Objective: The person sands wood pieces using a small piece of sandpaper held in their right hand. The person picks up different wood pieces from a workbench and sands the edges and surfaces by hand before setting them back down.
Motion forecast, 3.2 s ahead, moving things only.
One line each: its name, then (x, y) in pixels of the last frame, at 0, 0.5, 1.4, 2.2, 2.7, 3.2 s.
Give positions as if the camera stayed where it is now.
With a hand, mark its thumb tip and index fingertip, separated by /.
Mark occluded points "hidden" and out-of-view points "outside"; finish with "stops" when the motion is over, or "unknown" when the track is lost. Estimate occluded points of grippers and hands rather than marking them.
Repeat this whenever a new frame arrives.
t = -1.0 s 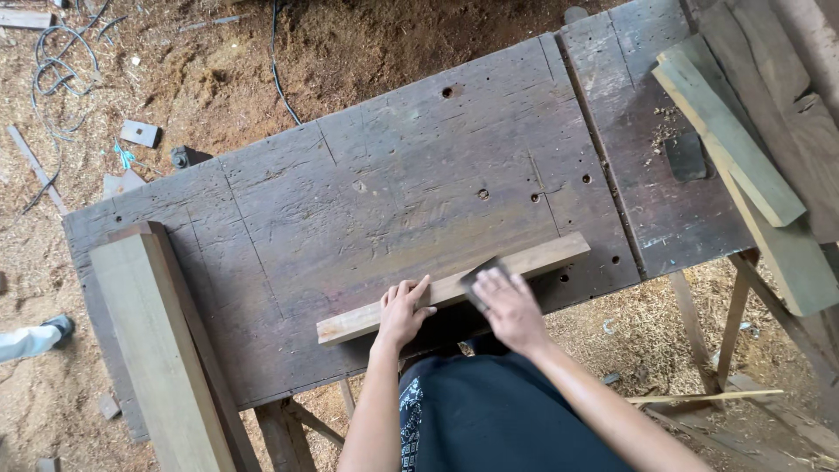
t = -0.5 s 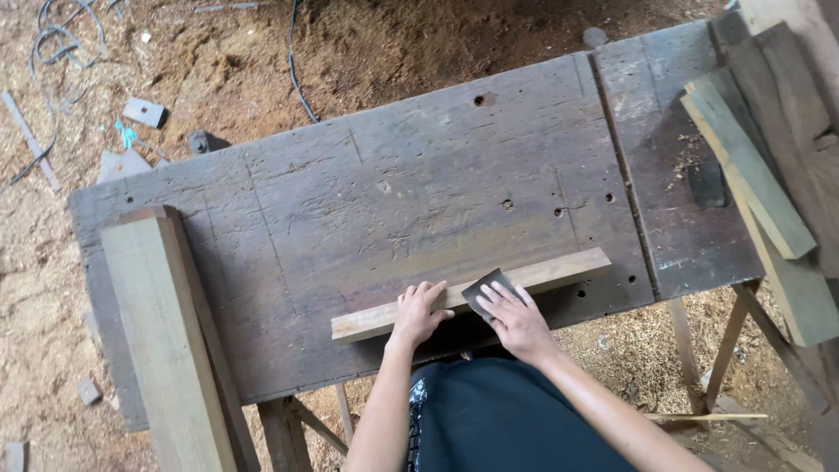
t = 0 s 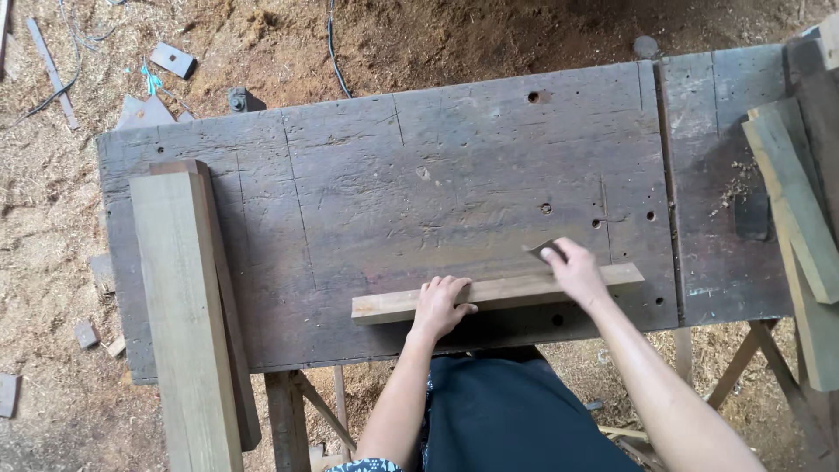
narrow wooden strip: (498, 292) (496, 298) (497, 295) (336, 301) (247, 314) (208, 291)
small dark sandpaper piece: (547, 250) (509, 245) (494, 249) (494, 249) hidden hidden
left hand: (474, 309)/(468, 282) (471, 317)/(466, 286) (458, 314)/(460, 289) (329, 349)/(301, 335) (265, 355)/(232, 352) (236, 325)/(206, 329)
right hand: (546, 252)/(548, 254) (509, 263)/(502, 255) (548, 303)/(537, 274) (368, 267)/(340, 256) (260, 272)/(229, 273) (210, 253)/(181, 262)

